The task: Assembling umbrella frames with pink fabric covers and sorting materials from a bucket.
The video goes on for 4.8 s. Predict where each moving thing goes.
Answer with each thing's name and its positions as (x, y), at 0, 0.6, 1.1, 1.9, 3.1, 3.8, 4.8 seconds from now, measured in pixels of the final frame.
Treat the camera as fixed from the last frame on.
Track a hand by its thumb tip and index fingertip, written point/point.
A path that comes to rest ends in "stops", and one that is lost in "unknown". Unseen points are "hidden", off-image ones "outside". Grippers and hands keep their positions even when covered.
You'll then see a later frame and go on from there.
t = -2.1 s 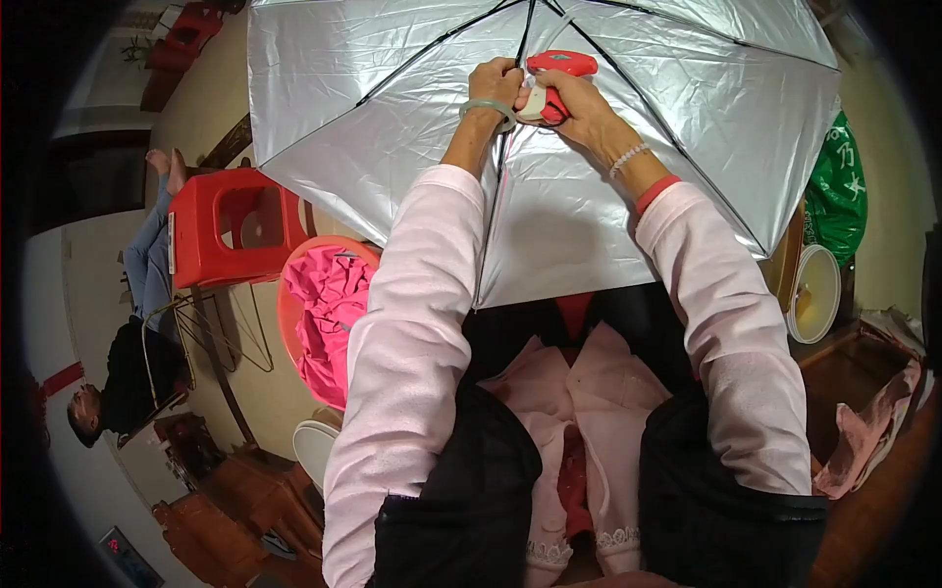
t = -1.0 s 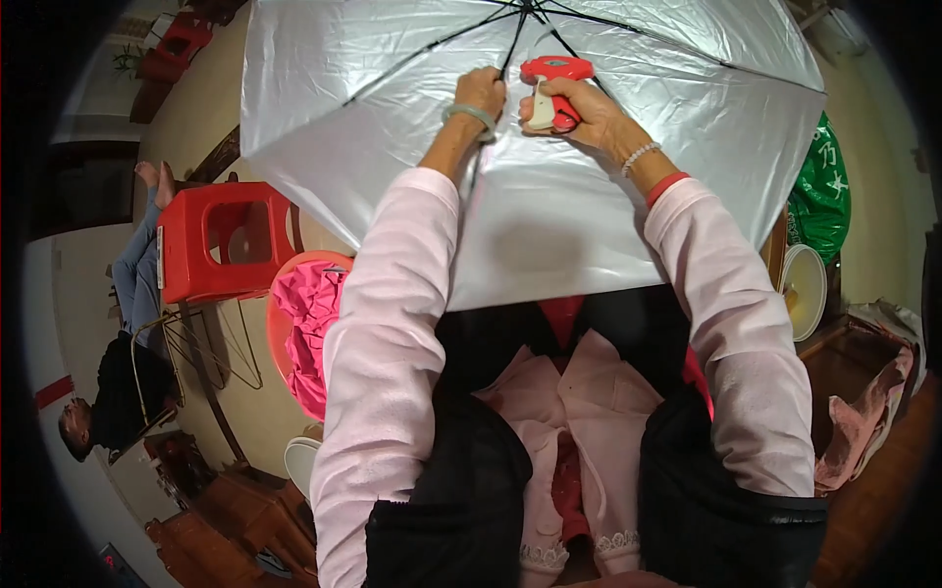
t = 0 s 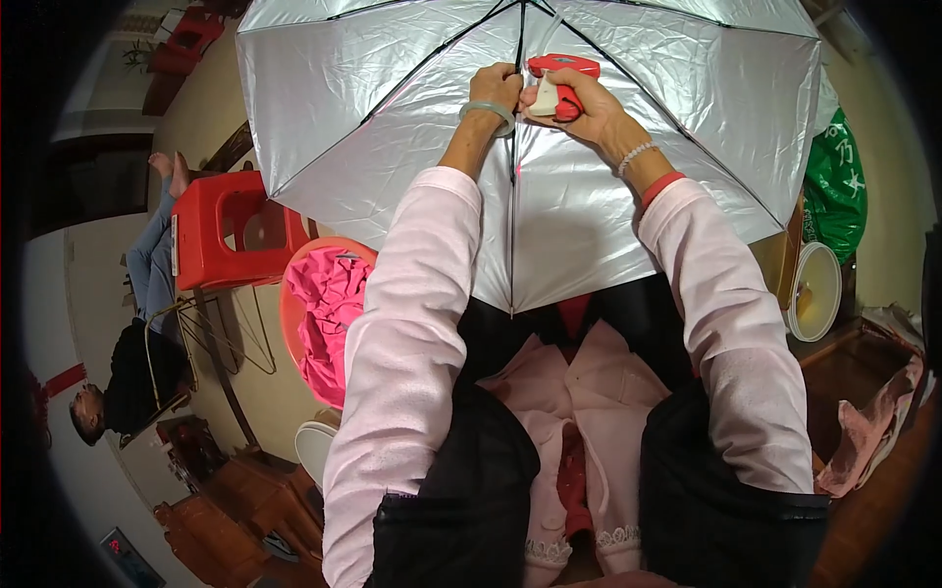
pink umbrella with silver lining: (530, 140) (532, 140) (522, 119) (532, 140) (535, 143) (534, 143) (543, 17)
red tagging gun: (561, 79) (559, 75) (596, 60) (564, 74) (574, 76) (568, 77) (589, 91)
left hand: (518, 75)/(517, 72) (522, 81)/(529, 82) (463, 53)/(457, 52) (521, 74)/(519, 68) (527, 75)/(525, 70) (526, 77)/(526, 76) (532, 79)/(534, 80)
right hand: (551, 78)/(538, 80) (541, 78)/(539, 87) (578, 66)/(567, 65) (550, 75)/(541, 78) (553, 73)/(545, 76) (558, 72)/(543, 76) (581, 95)/(567, 91)

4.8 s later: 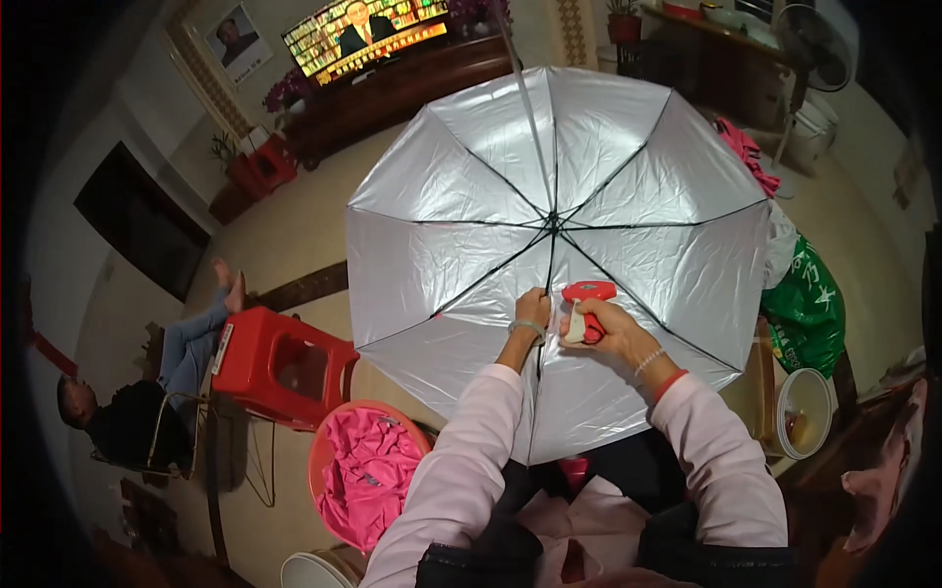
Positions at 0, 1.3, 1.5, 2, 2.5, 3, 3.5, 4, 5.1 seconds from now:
pink umbrella with silver lining: (555, 243) (572, 316) (587, 309) (576, 314) (564, 329) (568, 298) (558, 303) (838, 114) (868, 163)
red tagging gun: (587, 303) (791, 386) (765, 377) (732, 397) (726, 406) stops
left hand: (546, 296)/(548, 296) (527, 432)/(538, 415) (528, 425)/(537, 413) (549, 436)/(553, 431) (563, 482)/(558, 480) (565, 481)/(559, 474) (573, 466)/(575, 457) (526, 430)/(578, 416) (574, 452)/(575, 439)
right hand: (579, 307)/(570, 305) (771, 339)/(764, 338) (740, 362)/(745, 361) (723, 388)/(744, 376) (825, 311)/(832, 300) (550, 165)/(572, 126) (573, 174)/(566, 169) (681, 72)/(654, 45) (773, 29)/(760, 37)

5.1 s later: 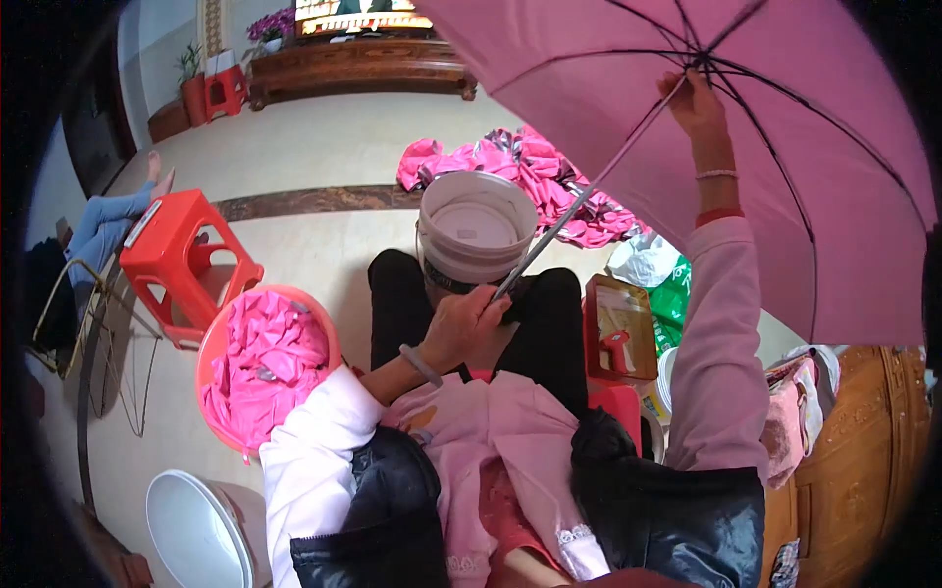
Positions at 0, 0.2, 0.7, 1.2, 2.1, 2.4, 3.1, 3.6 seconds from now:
pink umbrella with silver lining: (721, 118) (714, 131) (724, 135) (710, 146) (502, 139) (502, 162) (457, 217) (369, 203)
left hand: (504, 303)/(502, 299) (503, 295)/(500, 280) (502, 298)/(507, 291) (495, 291)/(497, 273) (479, 225)/(481, 249) (479, 263)/(480, 281) (407, 249)/(417, 242) (351, 220)/(360, 221)
right hand: (690, 70)/(679, 71) (710, 65)/(700, 65) (712, 43)/(699, 45) (689, 64)/(670, 68) (497, 121)/(479, 140) (487, 177)/(470, 191) (443, 301)/(439, 318) (451, 343)/(454, 329)

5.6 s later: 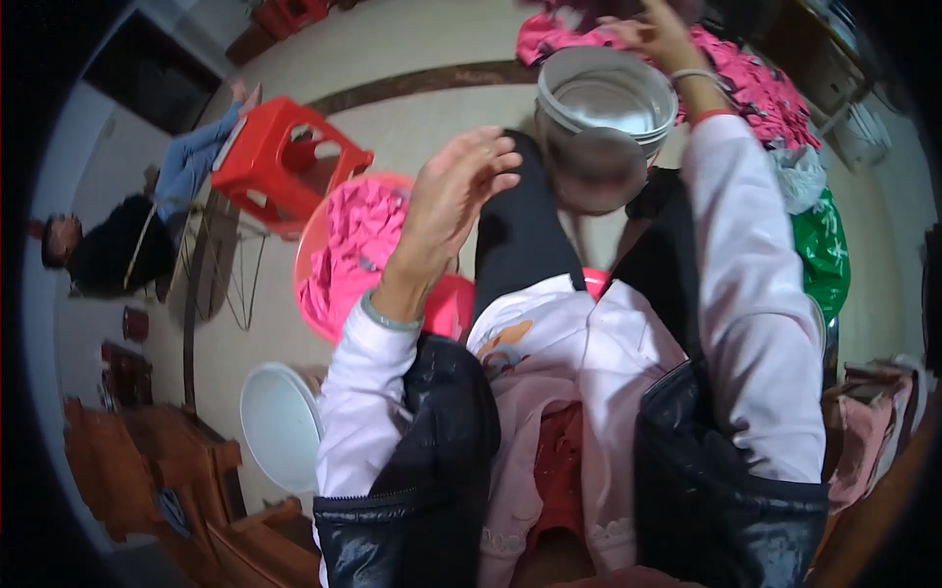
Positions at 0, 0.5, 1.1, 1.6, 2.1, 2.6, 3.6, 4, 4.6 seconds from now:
pink umbrella with silver lining: (358, 247) (358, 247) (344, 275) (304, 266) (299, 211) (476, 91) (520, 181) (526, 189) (524, 205)
left hand: (457, 152)/(470, 145) (335, 247)/(338, 253) (420, 285)/(405, 273) (265, 233)/(273, 235) (192, 114)/(195, 109) outside (464, 80)/(473, 81) (498, 126)/(492, 105) (521, 233)/(526, 198)
right hand: (602, 15)/(591, 6) (680, 154)/(685, 150) (663, 167)/(669, 153) (663, 169)/(669, 155) (652, 171)/(657, 160) (592, 142)/(588, 119) (575, 169)/(570, 167) (577, 172)/(573, 163) (564, 178)/(569, 185)

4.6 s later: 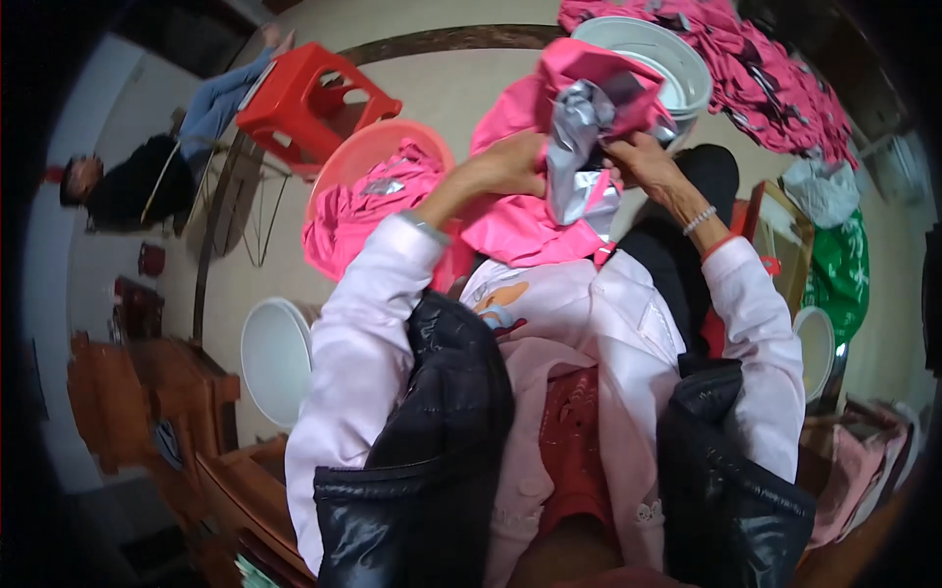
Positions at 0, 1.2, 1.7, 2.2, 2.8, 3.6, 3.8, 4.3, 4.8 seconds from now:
pink umbrella with silver lining: (559, 154) (549, 167) outside outside outside hidden hidden hidden (691, 44)
left hand: (554, 186)/(566, 152) (510, 137)/(517, 121) (558, 42)/(555, 5) (645, 153)/(662, 157) (665, 143)/(681, 152) (681, 225)/(704, 232) (672, 254)/(693, 268) (717, 248)/(742, 266) (540, 98)/(556, 102)
right hand: (609, 140)/(613, 149) (845, 93)/(841, 99) (682, 48)/(678, 46) outside (758, 1)/(755, 15) unknown

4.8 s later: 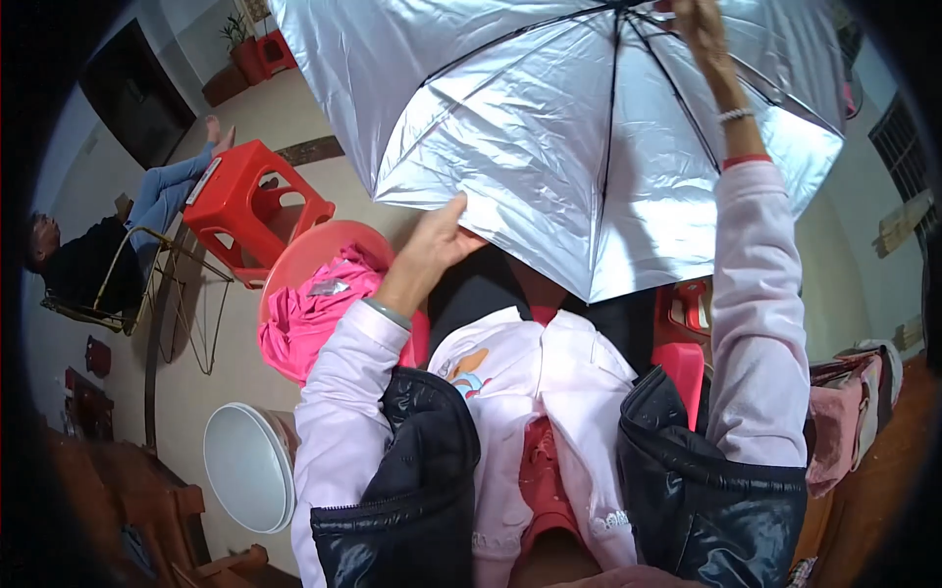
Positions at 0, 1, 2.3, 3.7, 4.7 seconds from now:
pink umbrella with silver lining: (581, 118) (544, 126) (533, 142) (544, 144) (524, 148)
left hand: (461, 193)/(474, 194) (520, 257)/(526, 248) (510, 256)/(504, 251) (494, 243)/(478, 245) (518, 230)/(507, 227)
right hand: outside (590, 249)/(593, 247) (593, 262)/(593, 256) (704, 232)/(712, 217) (680, 244)/(683, 240)

